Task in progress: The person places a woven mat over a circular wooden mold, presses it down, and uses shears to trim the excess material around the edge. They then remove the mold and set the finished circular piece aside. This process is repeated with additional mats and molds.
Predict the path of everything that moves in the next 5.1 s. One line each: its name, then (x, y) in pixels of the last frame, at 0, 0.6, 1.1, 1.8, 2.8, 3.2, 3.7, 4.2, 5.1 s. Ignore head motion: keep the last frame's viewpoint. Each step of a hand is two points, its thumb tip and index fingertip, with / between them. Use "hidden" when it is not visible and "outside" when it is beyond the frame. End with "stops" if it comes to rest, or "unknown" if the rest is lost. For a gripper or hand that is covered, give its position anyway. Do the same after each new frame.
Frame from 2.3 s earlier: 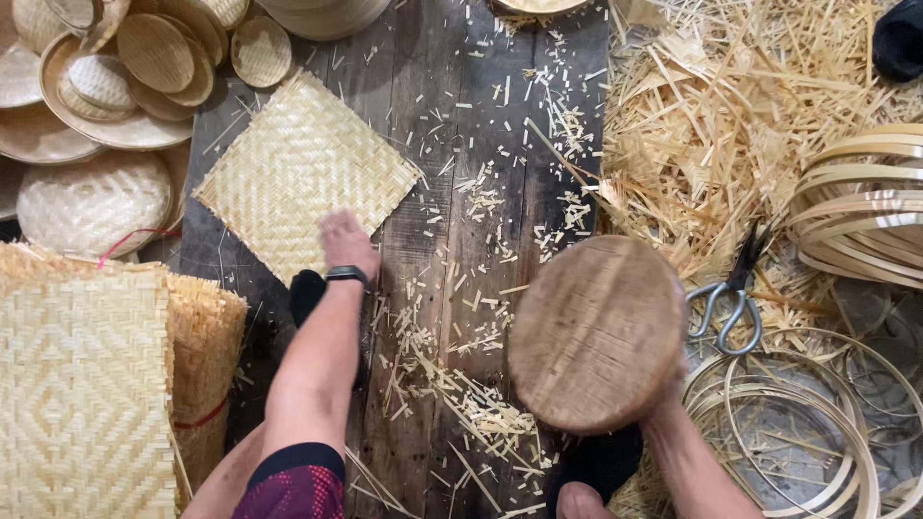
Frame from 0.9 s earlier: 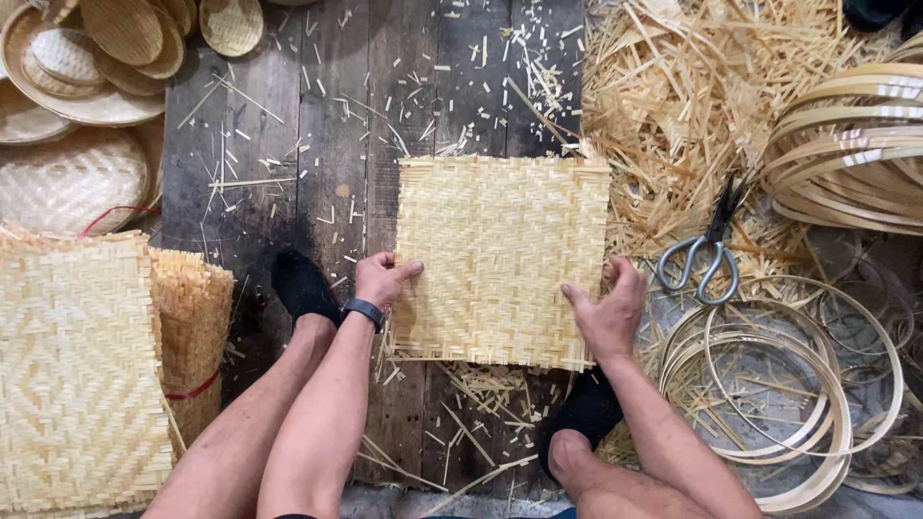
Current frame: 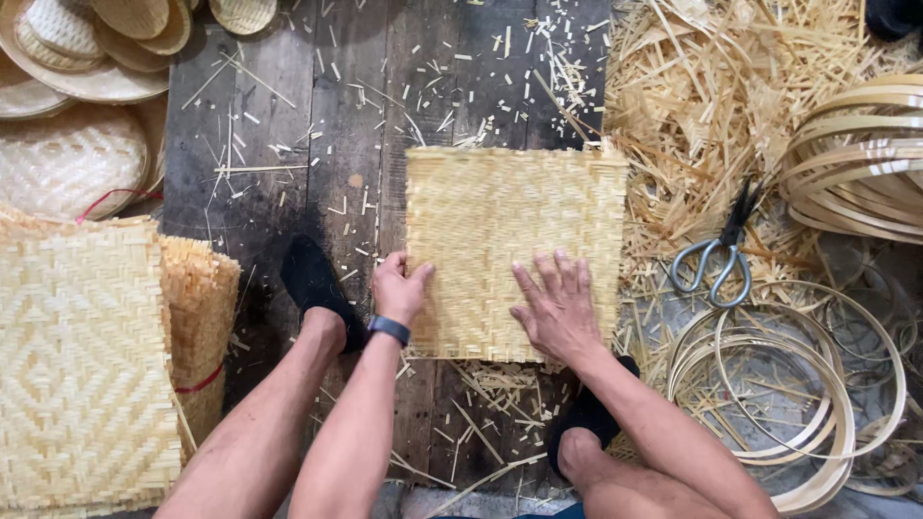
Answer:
square woven bamboo mat: (513, 254) (495, 249) (521, 255) (521, 255) (521, 255) (521, 255) (521, 255) (521, 255) (520, 236)
thin bamboo hoop: (810, 369) (810, 369) (870, 329) (580, 248) (542, 244) (515, 254) (518, 249) (523, 252) (528, 252)
left hand: (428, 265)/(417, 262) (425, 258)/(400, 240) (487, 230)/(467, 206) (440, 217)/(461, 234) (410, 229)/(430, 239) (423, 258)/(414, 243) (430, 259)/(421, 252) (434, 258)/(425, 250) (529, 181)/(524, 157)
right hand: (512, 312)/(516, 265) (719, 382)/(745, 376) (808, 415)/(794, 400) (746, 200)/(699, 224) (670, 237)/(656, 235) (607, 257)/(613, 237) (608, 250)/(615, 244) (614, 252)/(620, 246) (476, 339)/(486, 278)

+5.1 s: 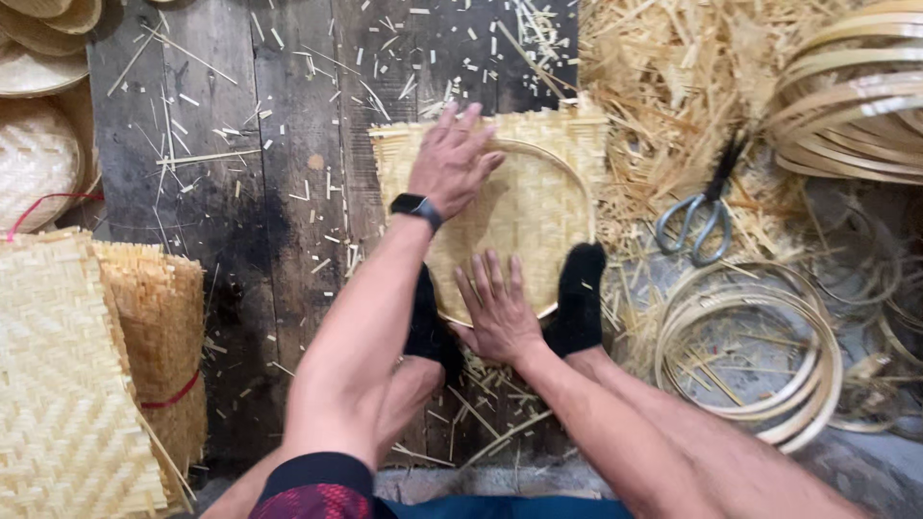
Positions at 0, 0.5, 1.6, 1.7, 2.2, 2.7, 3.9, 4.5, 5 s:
square woven bamboo mat: (495, 219) (500, 215) (503, 229) (505, 231) (492, 230) (497, 243) (513, 222) (503, 257) (517, 280)
round wooden mold: hidden hidden hidden hidden hidden hidden hidden (507, 234) (517, 279)
thin bamboo hoop: (505, 234) (503, 229) (502, 232) (503, 234) (491, 233) (497, 243) (512, 226) (503, 260) hidden
left hand: (500, 155)/(493, 128) (494, 138)/(494, 131) (513, 121)/(485, 148) (512, 123)/(485, 150) (518, 120)/(487, 152) (402, 169)/(398, 177) (378, 209)/(375, 221) (365, 220)/(386, 205) (493, 276)/(446, 257)
right hand: (455, 331)/(461, 266) (453, 315)/(459, 271) (555, 145)/(544, 154) (554, 146)/(543, 155) (566, 147)/(558, 179) (429, 152)/(464, 167) (645, 270)/(648, 264) (683, 231)/(638, 226) (554, 277)/(579, 228)

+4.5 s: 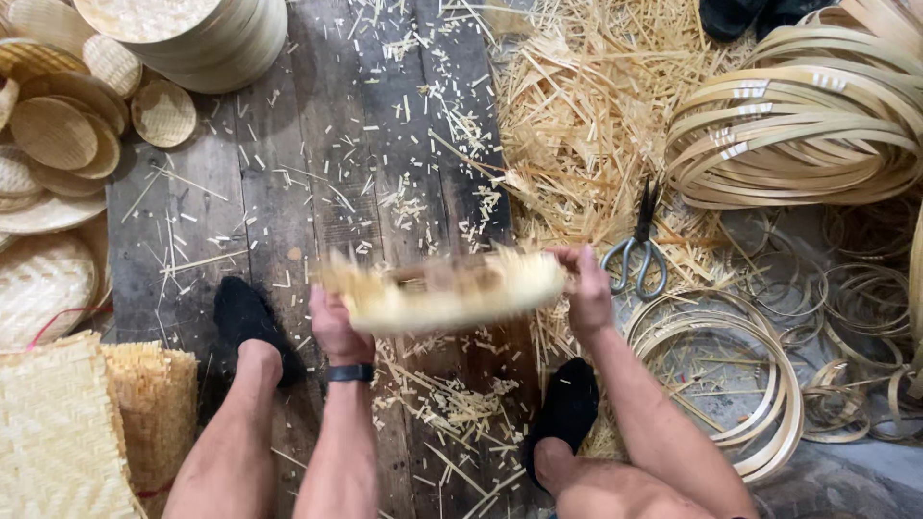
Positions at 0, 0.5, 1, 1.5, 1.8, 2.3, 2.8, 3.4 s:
square woven bamboo mat: (444, 293) (469, 316) (471, 323) (456, 318) (452, 312) (451, 332) (453, 328) (458, 313)
round wooden mold: (444, 274) (469, 314) (471, 320) (456, 318) (452, 312) (449, 328) (453, 324) (457, 312)
large metal shears: (640, 242) (640, 242) (640, 242) (629, 238) (628, 256) (591, 289) (577, 312) (559, 317)
left hand: (325, 279)/(345, 267) (449, 316)/(409, 306) (449, 343)/(414, 302) (470, 314)/(453, 270) (485, 344)/(482, 286) (453, 376)/(490, 335) (460, 372)/(494, 333) (515, 296)/(453, 283)
right hand: (584, 248)/(555, 252) (498, 307)/(509, 262) (487, 317)/(492, 269) (609, 281)/(640, 271) (607, 282)/(613, 286) (560, 310)/(558, 313) (566, 336)/(585, 344) (571, 335)/(584, 329)

